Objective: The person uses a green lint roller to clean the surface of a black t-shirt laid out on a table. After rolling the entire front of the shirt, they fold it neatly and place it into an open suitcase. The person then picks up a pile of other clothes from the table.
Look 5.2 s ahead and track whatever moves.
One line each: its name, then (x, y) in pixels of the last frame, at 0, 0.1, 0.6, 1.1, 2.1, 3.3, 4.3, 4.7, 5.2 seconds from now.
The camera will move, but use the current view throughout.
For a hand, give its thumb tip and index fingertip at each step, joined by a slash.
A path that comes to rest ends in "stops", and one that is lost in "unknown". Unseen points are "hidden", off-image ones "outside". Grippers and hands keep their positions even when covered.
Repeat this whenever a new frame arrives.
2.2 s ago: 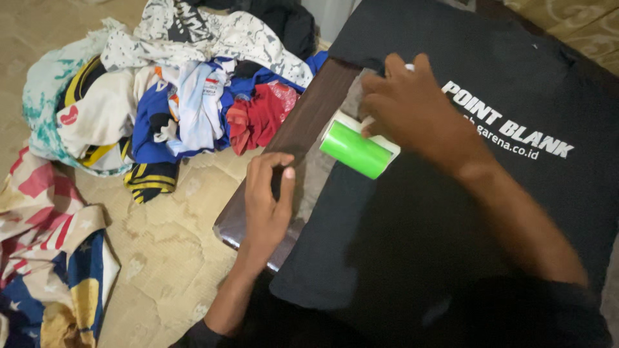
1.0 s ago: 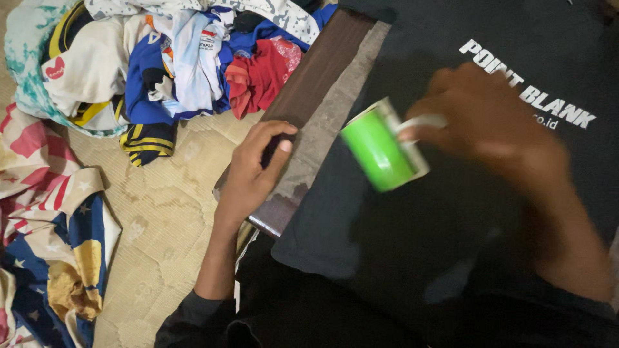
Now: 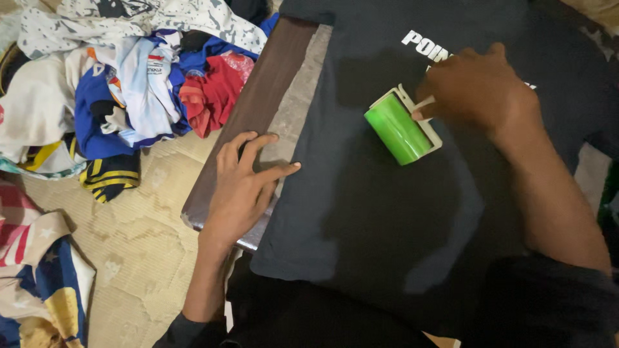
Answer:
green lint roller with white handle: (404, 126) (399, 127) (330, 173) (368, 133) (375, 58) (380, 151) (435, 124) (436, 143) (385, 82)
left hand: (275, 181)/(294, 170) (276, 181)/(294, 170) (270, 182)/(289, 163) (295, 194)/(295, 159) (296, 193)/(290, 152) (295, 192)/(290, 153) (299, 189)/(293, 148) stops
right hand: (410, 123)/(420, 109) (410, 123)/(420, 113) (369, 196)/(355, 165) (398, 167)/(391, 148) (363, 113)/(370, 106) (381, 214)/(376, 194) (484, 186)/(454, 146) (506, 199)/(469, 168) (433, 122)/(414, 98)

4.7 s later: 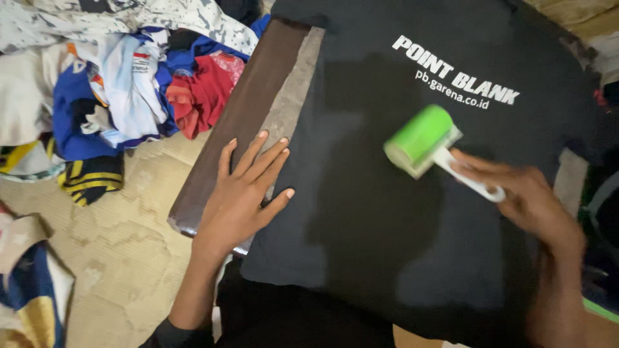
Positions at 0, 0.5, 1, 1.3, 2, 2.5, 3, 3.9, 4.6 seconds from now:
green lint roller with white handle: (426, 144) (374, 84) (446, 156) (330, 117) (431, 151) (351, 112) (519, 224) (581, 96) (554, 77)
left hand: (291, 194)/(283, 152) (292, 194)/(286, 153) (292, 194)/(287, 153) (290, 196)/(284, 154) (289, 195)/(283, 155) (291, 187)/(286, 143) (315, 174)/(344, 109) (507, 58)/(524, 20) (514, 39)/(535, 22)
right hand: (496, 197)/(459, 167) (423, 123)/(403, 100) (519, 181)/(490, 169) (403, 131)/(365, 116) (497, 183)/(467, 161) (405, 156)/(377, 130) (588, 251)/(556, 229) (595, 151)/(600, 109) (511, 107)/(528, 88)

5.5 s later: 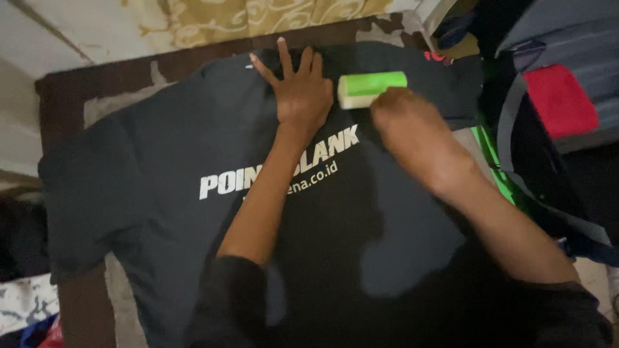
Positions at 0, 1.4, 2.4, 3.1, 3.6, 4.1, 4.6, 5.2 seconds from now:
green lint roller with white handle: (372, 90) (351, 45) (364, 57) (373, 69) (373, 66) (365, 55) (345, 77) (259, 82)
left hand: (323, 84)/(312, 55) (314, 83)/(307, 56) (324, 87)/(316, 57) (328, 88)/(314, 56) (328, 81)/(317, 60) (329, 76)/(326, 76) (257, 97)/(254, 93) (223, 112)/(219, 94)
right hand: (388, 119)/(383, 112) (349, 94)/(350, 93) (363, 97)/(362, 96) (362, 108)/(362, 108) (362, 110)/(362, 112) (356, 103)/(357, 105) (386, 98)/(360, 74) (290, 124)/(271, 109)

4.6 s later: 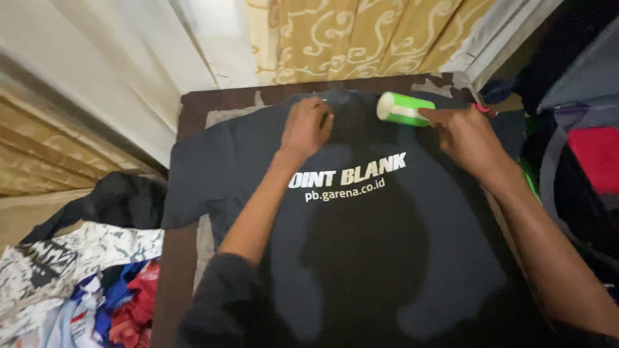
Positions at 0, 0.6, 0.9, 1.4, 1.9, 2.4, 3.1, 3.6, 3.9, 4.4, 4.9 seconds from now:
green lint roller with white handle: (406, 110) (336, 104) (335, 125) (310, 132) (301, 129) (300, 124) (269, 141) (263, 138) (255, 122) (253, 121) (245, 125)
left hand: (331, 117)/(328, 114) (301, 125)/(301, 112) (288, 162)/(285, 137) (246, 172)/(244, 150) (245, 170)/(246, 148) (234, 158)/(218, 141) (230, 161)/(215, 145) stops
right hand: (440, 132)/(419, 110) (353, 141)/(341, 126) (343, 145)/(341, 143) (334, 144)/(316, 134) (312, 139)/(310, 139) (333, 147)/(308, 132) (287, 157)/(277, 152) (287, 154)/(270, 146) (274, 142)/(265, 140) (270, 143)/(258, 141) (262, 152)/(248, 142)

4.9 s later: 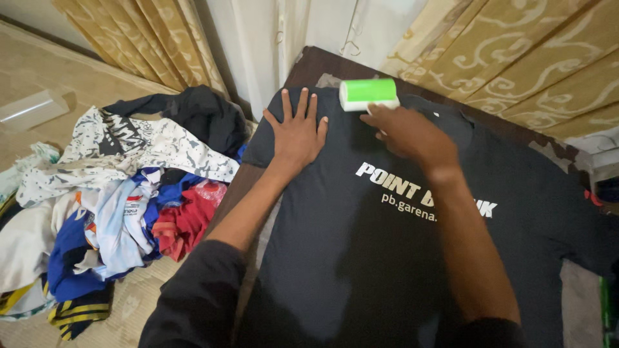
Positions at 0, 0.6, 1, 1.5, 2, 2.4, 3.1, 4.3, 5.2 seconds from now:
green lint roller with white handle: (369, 95) (361, 112) (359, 93) (370, 98) (354, 86) (345, 88) (344, 106) (333, 87) (354, 85)
left hand: (323, 121)/(311, 96) (321, 122)/(311, 97) (321, 120)/(309, 96) (321, 123)/(305, 95) (323, 129)/(303, 94) (318, 129)/(300, 94) stops
right hand: (372, 127)/(361, 112) (372, 138)/(361, 137) (361, 135)/(350, 126) (369, 137)/(367, 133) (387, 122)/(360, 102) (352, 128)/(347, 122) (362, 125)/(354, 129) (344, 124)/(340, 123) (366, 105)/(360, 88)

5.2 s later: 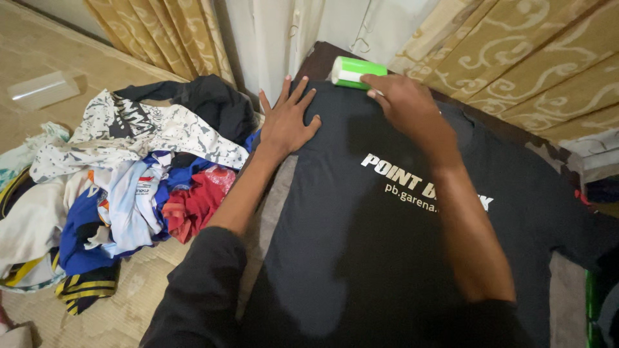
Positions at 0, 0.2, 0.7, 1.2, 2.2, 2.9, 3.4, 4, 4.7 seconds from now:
green lint roller with white handle: (359, 74) (375, 84) (379, 104) (360, 249) (344, 233) (332, 250) (324, 230) (322, 219) (319, 207)
left hand: (318, 121)/(311, 91) (316, 121)/(316, 94) (317, 118)/(317, 96) (320, 126)/(317, 124) (299, 164)/(301, 144) (296, 163)/(296, 150) (290, 159)/(289, 151) (285, 149)/(289, 147) (276, 143)/(280, 141)
right hand: (369, 94)/(364, 77) (388, 108)/(380, 91) (388, 134)/(374, 117) (363, 304)/(369, 287) (358, 287)/(343, 268) (355, 291)/(337, 273) (334, 284)/(316, 259) (331, 275)/(325, 257) (323, 260)/(320, 245)

